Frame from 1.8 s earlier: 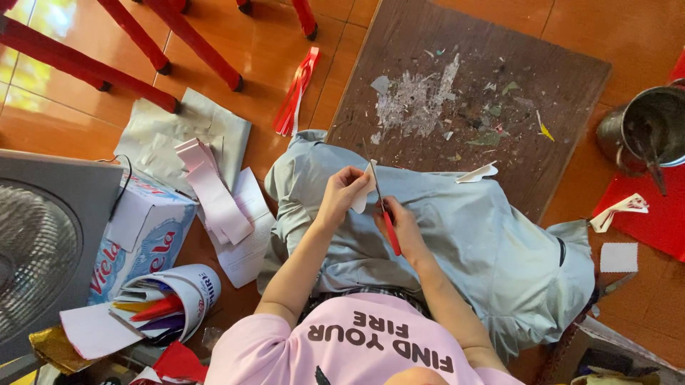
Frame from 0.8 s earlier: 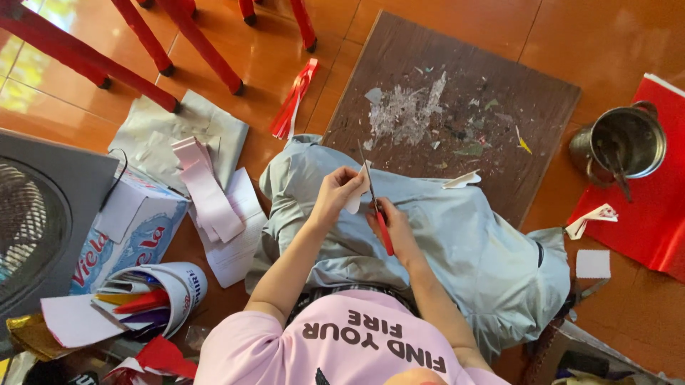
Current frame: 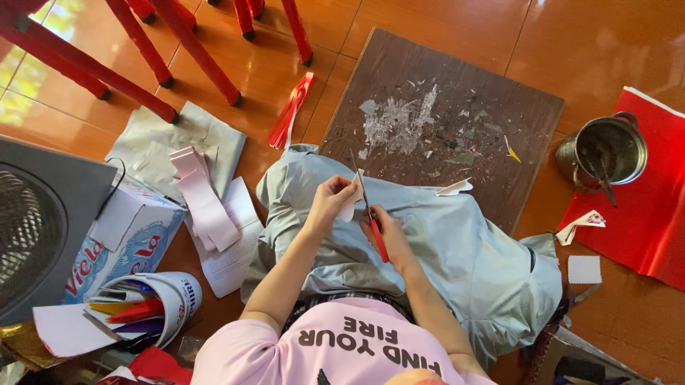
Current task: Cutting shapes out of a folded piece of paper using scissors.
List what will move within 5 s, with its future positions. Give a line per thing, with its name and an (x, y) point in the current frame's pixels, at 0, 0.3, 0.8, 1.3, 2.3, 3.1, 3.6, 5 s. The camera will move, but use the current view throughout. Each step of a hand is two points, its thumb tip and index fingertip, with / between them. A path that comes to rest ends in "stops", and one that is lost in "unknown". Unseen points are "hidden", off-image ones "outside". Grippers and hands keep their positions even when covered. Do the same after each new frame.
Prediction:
red-handled scissors: (369, 212) (370, 213) (370, 212) (370, 213) (371, 214) (372, 211) (371, 209) (382, 200)
folded white paper piece: (352, 196) (351, 197) (353, 196) (354, 199) (355, 198) (354, 196) (354, 193) (371, 180)
right hand: (361, 223)/(366, 217) (361, 225)/(365, 218) (362, 224)/(366, 218) (361, 225)/(366, 219) (362, 224)/(366, 218) (364, 223)/(367, 215) (363, 221)/(366, 214) (370, 208)/(374, 202)

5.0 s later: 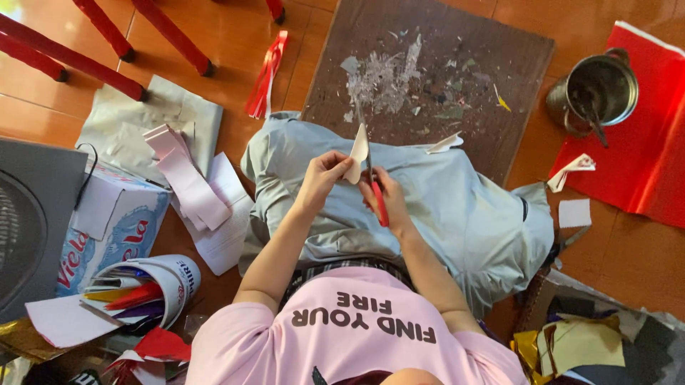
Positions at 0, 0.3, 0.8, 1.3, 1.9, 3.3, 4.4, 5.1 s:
red-handled scissors: (371, 174) (379, 166) (383, 165) (381, 168) (381, 169) (383, 173) stops
folded white paper piece: (359, 154) (367, 146) (371, 145) (370, 150) (369, 152) stops
left hand: (349, 159)/(352, 163) (350, 162)/(354, 165) (351, 163)/(353, 167) (350, 169)/(353, 172) stops
right hand: (359, 183)/(363, 177) (367, 174)/(369, 172) (370, 174)/(372, 171) (369, 179)/(370, 175) (369, 179)/(371, 176) stops

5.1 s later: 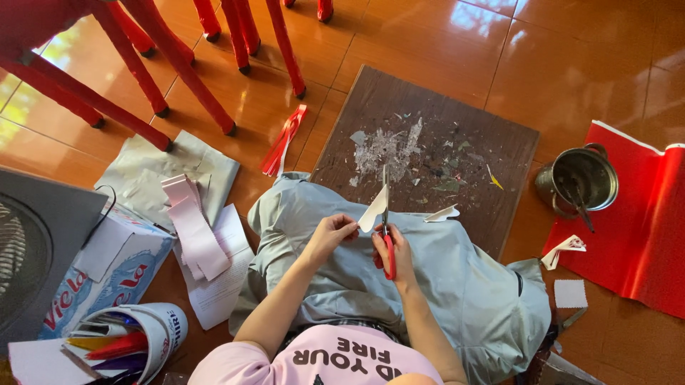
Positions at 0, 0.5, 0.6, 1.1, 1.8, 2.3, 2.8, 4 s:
folded white paper piece: (375, 210) (374, 210) (375, 210) (375, 208) (376, 207) (373, 205) (362, 204) (355, 184)
left hand: (355, 223)/(357, 226) (355, 222)/(358, 227) (356, 222)/(358, 226) (355, 221)/(358, 225) (357, 223)/(358, 227) (348, 216)/(352, 209) (365, 198)/(365, 197) (358, 176)/(356, 179)

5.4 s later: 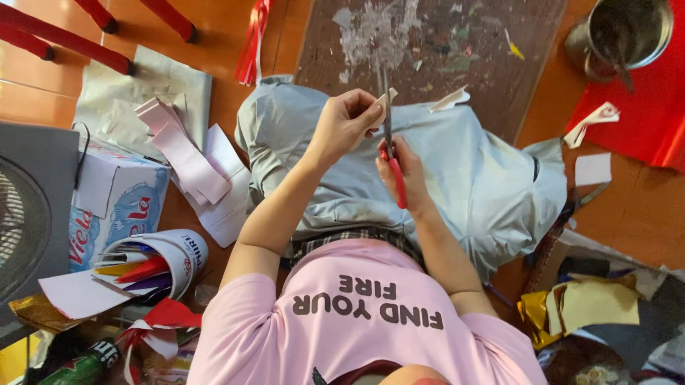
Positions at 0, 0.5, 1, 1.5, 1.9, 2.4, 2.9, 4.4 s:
red-handled scissors: (390, 145) (430, 153) (430, 156) (428, 165) (425, 165) (423, 165) stops
folded white paper piece: (380, 110) (423, 122) (427, 123) (425, 134) (422, 137) stops
left hand: (380, 104)/(378, 112) (429, 116)/(426, 121) (433, 120)/(427, 126) (430, 136)/(430, 127) (426, 141)/(427, 129) (426, 137)/(427, 124) (421, 130)/(417, 135) (419, 134)/(416, 136)
right hand: (376, 159)/(380, 151) (415, 166)/(420, 160) (413, 170)/(416, 160) (412, 174)/(418, 164) (409, 176)/(414, 166) (411, 172)/(415, 168) (404, 171)/(407, 165) (406, 171)/(412, 161)

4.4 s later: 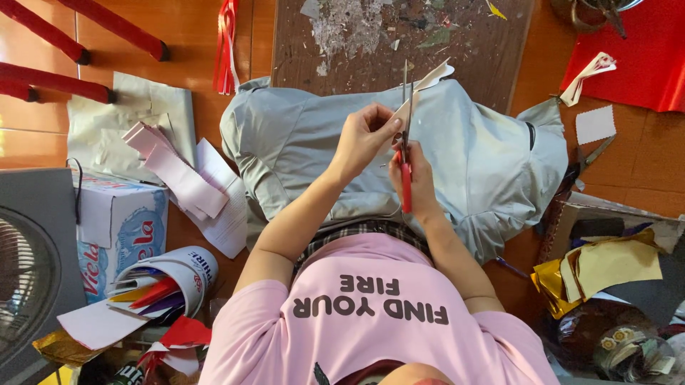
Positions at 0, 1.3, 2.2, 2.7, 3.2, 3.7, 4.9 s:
right hand: (392, 161)/(397, 149) (387, 165)/(390, 157) (390, 173)/(392, 164) (394, 172)/(396, 163) (395, 173)/(396, 161) (390, 171)/(393, 159) (386, 166)/(390, 152)

